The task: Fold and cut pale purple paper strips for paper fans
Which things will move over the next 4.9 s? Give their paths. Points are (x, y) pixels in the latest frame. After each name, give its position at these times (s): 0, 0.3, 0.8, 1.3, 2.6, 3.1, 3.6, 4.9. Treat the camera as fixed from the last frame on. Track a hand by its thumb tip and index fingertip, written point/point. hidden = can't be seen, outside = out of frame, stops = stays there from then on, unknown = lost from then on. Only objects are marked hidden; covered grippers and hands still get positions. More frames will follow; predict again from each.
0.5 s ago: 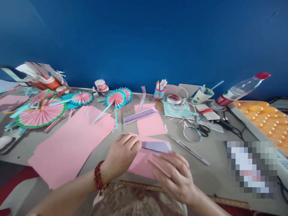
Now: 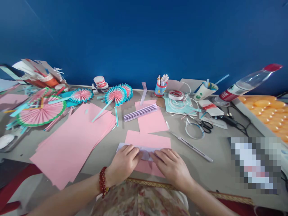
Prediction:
pale purple folded paper strip: (145, 154) (145, 153) (148, 151) (146, 151) (139, 149) (136, 149) stops
left hand: (139, 155)/(142, 153) (137, 158)/(141, 156) (137, 151)/(136, 153) (128, 153)/(127, 155) (126, 145)/(125, 147) (126, 145)/(124, 148) stops
right hand: (157, 160)/(151, 155) (156, 163)/(150, 158) (162, 156)/(160, 157) (165, 155)/(166, 160) (136, 148)/(139, 148) (136, 148)/(140, 148) (137, 147)/(140, 148) (139, 149)/(141, 150)

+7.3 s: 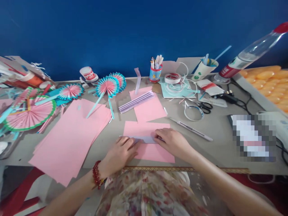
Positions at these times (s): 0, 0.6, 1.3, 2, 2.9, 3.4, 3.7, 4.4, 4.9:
left hand: (135, 151)/(141, 142) (135, 151)/(142, 143) (136, 151)/(143, 144) (143, 155)/(148, 143) (148, 159)/(150, 145) (146, 159)/(150, 142) (137, 162)/(135, 142) (124, 159)/(125, 143) (140, 144)/(145, 139)
right hand: (157, 137)/(156, 139) (158, 138)/(157, 139) (158, 139)/(157, 140) (166, 139)/(163, 139) (161, 147)/(155, 142) (173, 153)/(165, 146) (173, 153)/(165, 146) (160, 142)/(156, 137) (157, 140)/(155, 139)

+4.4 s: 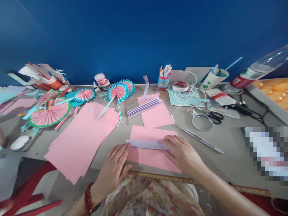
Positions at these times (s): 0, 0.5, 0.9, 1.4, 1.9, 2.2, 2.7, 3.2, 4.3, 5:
pale purple folded paper strip: (150, 145) (155, 147) (152, 141) (152, 134) (156, 148) (156, 147) (152, 148) (148, 147) (144, 145) (143, 148)
left hand: (129, 162)/(132, 146) (146, 150)/(151, 145) (141, 135)/(145, 134) (156, 137)/(153, 135) (151, 152)/(154, 141) (151, 154)/(150, 151) (146, 152)/(146, 153) (142, 152)/(144, 151) (132, 140)/(133, 142) (133, 148)/(132, 150)
right hand: (166, 149)/(162, 143) (164, 147)/(162, 145) (166, 145)/(165, 149) (156, 151)/(157, 153) (168, 148)/(161, 150) (164, 149)/(161, 150) (159, 154)/(156, 153) (156, 157)/(152, 152) (151, 142)/(153, 143) (151, 150)/(150, 149)

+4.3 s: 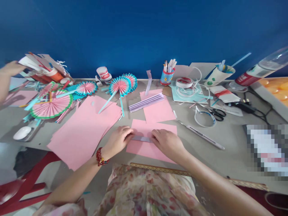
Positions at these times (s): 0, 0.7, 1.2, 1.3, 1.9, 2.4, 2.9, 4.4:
left hand: (133, 134)/(134, 136) (135, 142)/(134, 144) (135, 136)/(135, 137) (135, 135)/(135, 136) (135, 134)/(135, 135) (135, 134)/(134, 135) (135, 134)/(134, 136) (139, 146)/(142, 142)
right hand: (152, 137)/(154, 138) (152, 144)/(151, 144) (151, 138)/(154, 141) (151, 137)/(154, 140) (151, 135)/(154, 138) (151, 135)/(154, 138) (151, 135)/(154, 138) (154, 139)/(155, 140)

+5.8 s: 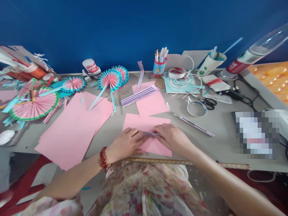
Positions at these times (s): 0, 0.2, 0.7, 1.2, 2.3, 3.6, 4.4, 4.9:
pale purple folded paper strip: (147, 134) (148, 134) (150, 134) (150, 135) (153, 135) stops
left hand: (145, 153)/(148, 136) (146, 154)/(149, 136) (146, 152)/(150, 135) (145, 140)/(148, 138) (151, 140)/(158, 135) (155, 136)/(153, 138) (157, 134)/(155, 134) (157, 137)/(154, 137)
right hand: (157, 134)/(155, 133) (164, 135)/(162, 134) (168, 136)/(164, 134) (170, 138)/(163, 135) (168, 137)/(168, 136) (166, 140)/(165, 138) (170, 134)/(172, 136) (172, 137)/(171, 139)

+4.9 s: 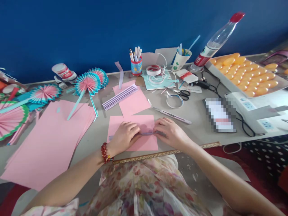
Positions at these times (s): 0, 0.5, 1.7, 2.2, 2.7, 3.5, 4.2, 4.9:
left hand: (142, 134)/(139, 135) (141, 140)/(142, 140) (141, 138)/(140, 141) (142, 133)/(139, 134) (142, 132)/(139, 132) stops
right hand: (155, 132)/(154, 133) (153, 138)/(149, 138) (160, 136)/(157, 136) (159, 132)/(159, 134) (157, 129)/(160, 132) (157, 129)/(160, 133) (157, 130)/(160, 133) (158, 131)/(153, 130)

